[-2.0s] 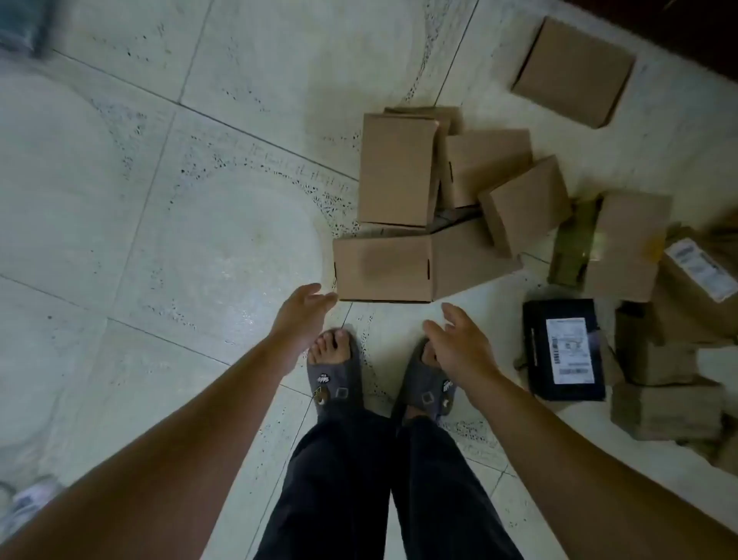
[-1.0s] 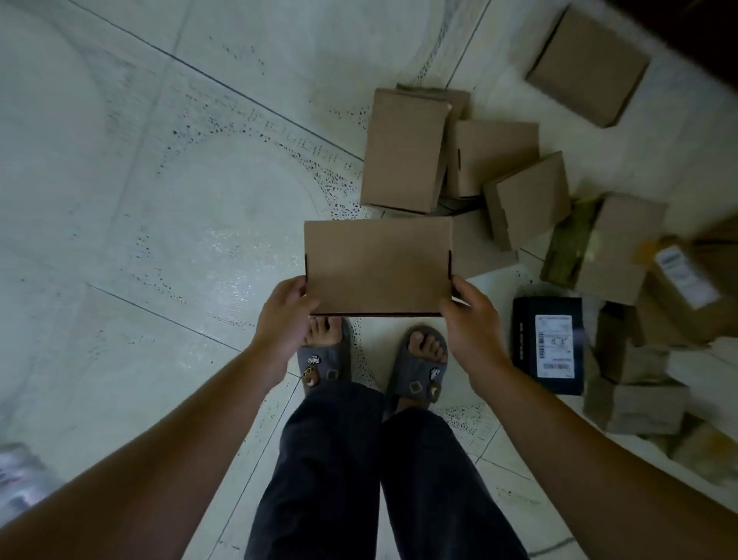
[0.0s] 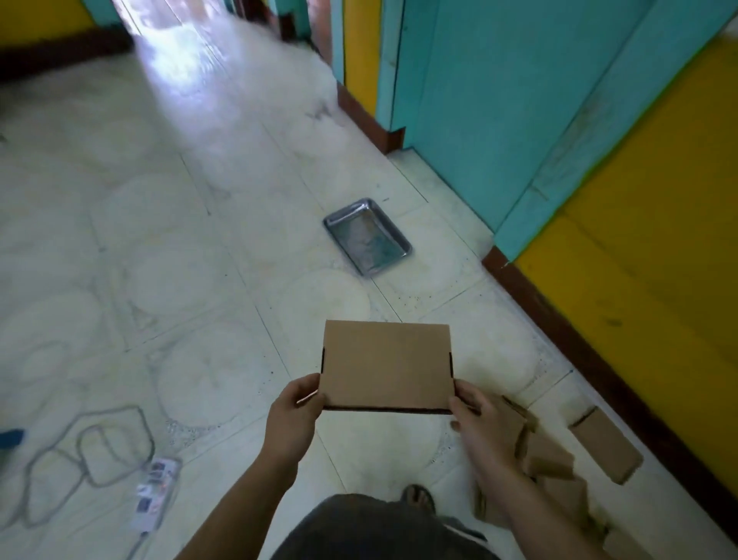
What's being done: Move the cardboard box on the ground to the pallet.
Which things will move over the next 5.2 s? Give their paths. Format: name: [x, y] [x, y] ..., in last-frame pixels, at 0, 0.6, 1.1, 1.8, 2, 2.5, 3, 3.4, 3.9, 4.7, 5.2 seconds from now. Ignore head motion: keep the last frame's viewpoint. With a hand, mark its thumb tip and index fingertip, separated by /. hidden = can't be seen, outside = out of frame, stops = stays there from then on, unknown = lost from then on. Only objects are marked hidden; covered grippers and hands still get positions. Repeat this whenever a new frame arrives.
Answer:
plain brown cardboard box: [386, 366] [311, 196] [271, 136] [328, 148] [336, 160] [359, 209] [367, 222] stops
left hand: [323, 386]/[324, 372] [255, 198]/[257, 192] [218, 123]/[225, 119] [296, 123]/[302, 124] [314, 133]/[320, 135] [339, 189]/[343, 194] [345, 205]/[349, 209] [346, 204]/[351, 206] [350, 163]/[351, 168] [318, 111]/[319, 117] [295, 202]/[296, 212]
right hand: [451, 390]/[449, 378] [357, 198]/[357, 193] [297, 138]/[299, 133] [342, 150]/[345, 150] [344, 163]/[348, 164] [361, 210]/[367, 212] [364, 224]/[368, 224] [362, 223]/[369, 226] [356, 191]/[360, 194] [287, 143]/[298, 159] [246, 262]/[261, 279]

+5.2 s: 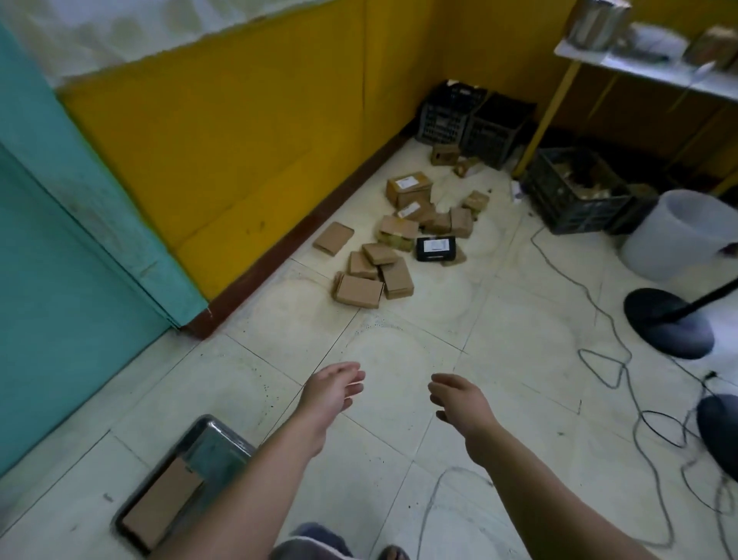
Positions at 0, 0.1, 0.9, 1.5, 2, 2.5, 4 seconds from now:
plain brown cardboard box: [360, 291] [360, 291] [360, 291] [360, 291] [359, 291] [362, 278] [294, 372]
left hand: [353, 369]/[362, 365] [358, 353]/[367, 350] [356, 225]/[361, 226] [347, 250]/[349, 251] [344, 285]/[335, 286] [342, 278]/[338, 281] [303, 423]/[297, 414]
right hand: [432, 387]/[430, 378] [429, 367]/[426, 360] [399, 233]/[397, 238] [386, 258]/[385, 258] [375, 294]/[376, 297] [382, 280]/[380, 277] [323, 332]/[311, 334]

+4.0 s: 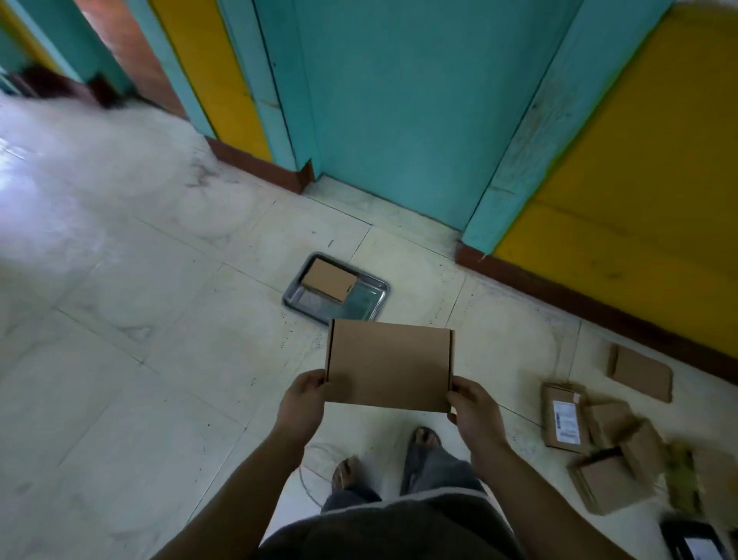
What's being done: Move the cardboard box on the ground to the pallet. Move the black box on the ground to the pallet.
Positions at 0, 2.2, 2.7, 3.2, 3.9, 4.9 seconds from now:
plain brown cardboard box: [389, 365] [356, 303] stops
left hand: [334, 387]/[341, 379] [330, 307]/[334, 302] [335, 310]/[340, 309] [334, 313]/[336, 311] [332, 282]/[336, 287] [493, 368]/[500, 378]
right hand: [449, 391]/[443, 376] [360, 315]/[361, 314] [353, 323]/[355, 318] [349, 324]/[352, 321] [348, 315]/[346, 310] [482, 471]/[485, 462]

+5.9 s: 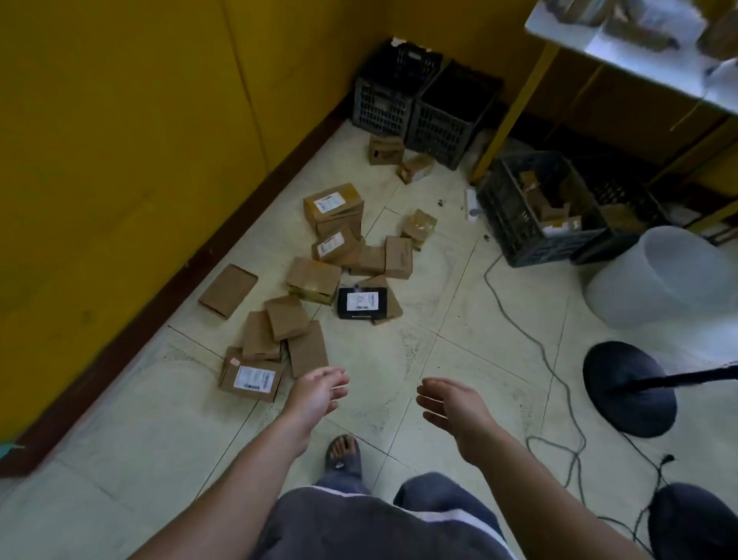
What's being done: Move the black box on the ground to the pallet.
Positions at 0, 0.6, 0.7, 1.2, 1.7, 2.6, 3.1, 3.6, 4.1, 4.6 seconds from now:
black box with white label: [362, 303] [362, 303] [362, 303] [362, 303] [363, 303] [366, 254] [339, 269] [206, 546] outside outside
left hand: [337, 372]/[345, 370] [351, 271]/[355, 269] [357, 269]/[360, 268] [350, 290]/[344, 293] [347, 302]/[344, 302] [343, 266]/[335, 265] [337, 309]/[322, 299] outside outside unknown
right hand: [431, 385]/[422, 384] [437, 264]/[432, 266] [432, 267]/[427, 266] [393, 293]/[393, 291] [380, 304]/[379, 300] [392, 236]/[393, 238] [366, 231]/[363, 229] [221, 465]/[209, 462] outside outside

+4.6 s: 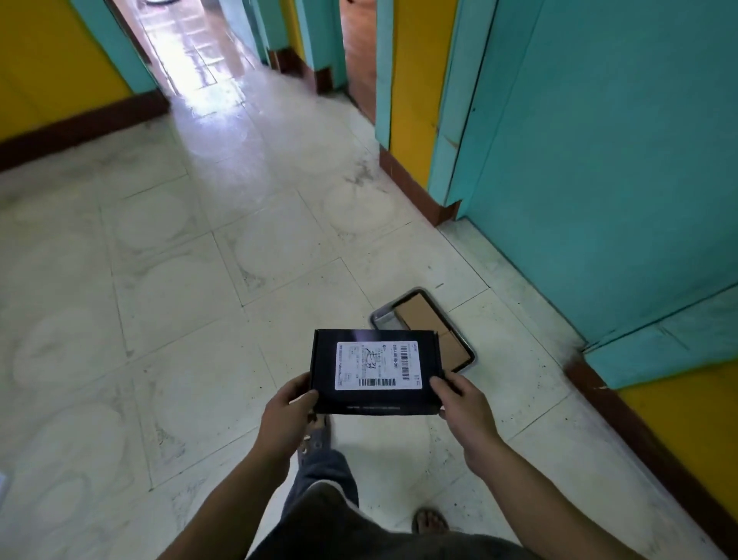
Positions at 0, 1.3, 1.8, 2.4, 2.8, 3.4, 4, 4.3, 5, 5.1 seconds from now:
black box with white label: [376, 369] [378, 302] [394, 328] [395, 336] [395, 334] [395, 336] [395, 335] [397, 327] stops
left hand: [313, 394]/[317, 373] [356, 274]/[364, 275] [374, 305]/[380, 304] [380, 310]/[382, 308] [376, 323]/[389, 305] [375, 317]/[390, 306] [379, 322]/[395, 320] [388, 314]/[391, 318] [418, 280]/[420, 284] [418, 283]/[421, 288]
right hand: [433, 376]/[432, 367] [394, 307]/[393, 310] [401, 340]/[400, 337] [404, 346]/[407, 349] [393, 339]/[401, 346] [395, 349]/[403, 352] [384, 345]/[397, 336] [384, 333]/[391, 332] [404, 323]/[415, 325] [399, 329]/[411, 332]

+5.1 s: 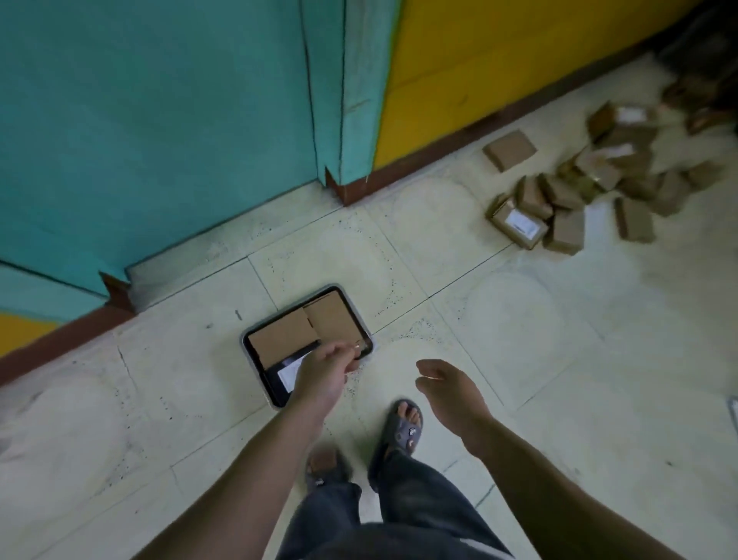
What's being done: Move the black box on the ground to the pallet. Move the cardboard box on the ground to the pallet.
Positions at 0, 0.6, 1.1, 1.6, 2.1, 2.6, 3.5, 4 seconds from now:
cardboard box with white label and red sticker: [519, 224] [519, 224] [519, 224] [519, 224] [519, 224] [521, 226] [553, 204] [592, 175]
left hand: [350, 350]/[361, 347] [673, 308]/[676, 305] [728, 227]/[727, 228] [692, 140]/[688, 145] [598, 161]/[598, 165] [521, 204]/[510, 200] [549, 187]/[546, 180] [601, 160]/[594, 151]
right hand: [421, 380]/[413, 362] [733, 366]/[710, 347] outside outside/[726, 178] [635, 193]/[625, 196] [543, 232]/[545, 241] [594, 206]/[585, 198] [652, 167]/[648, 157]

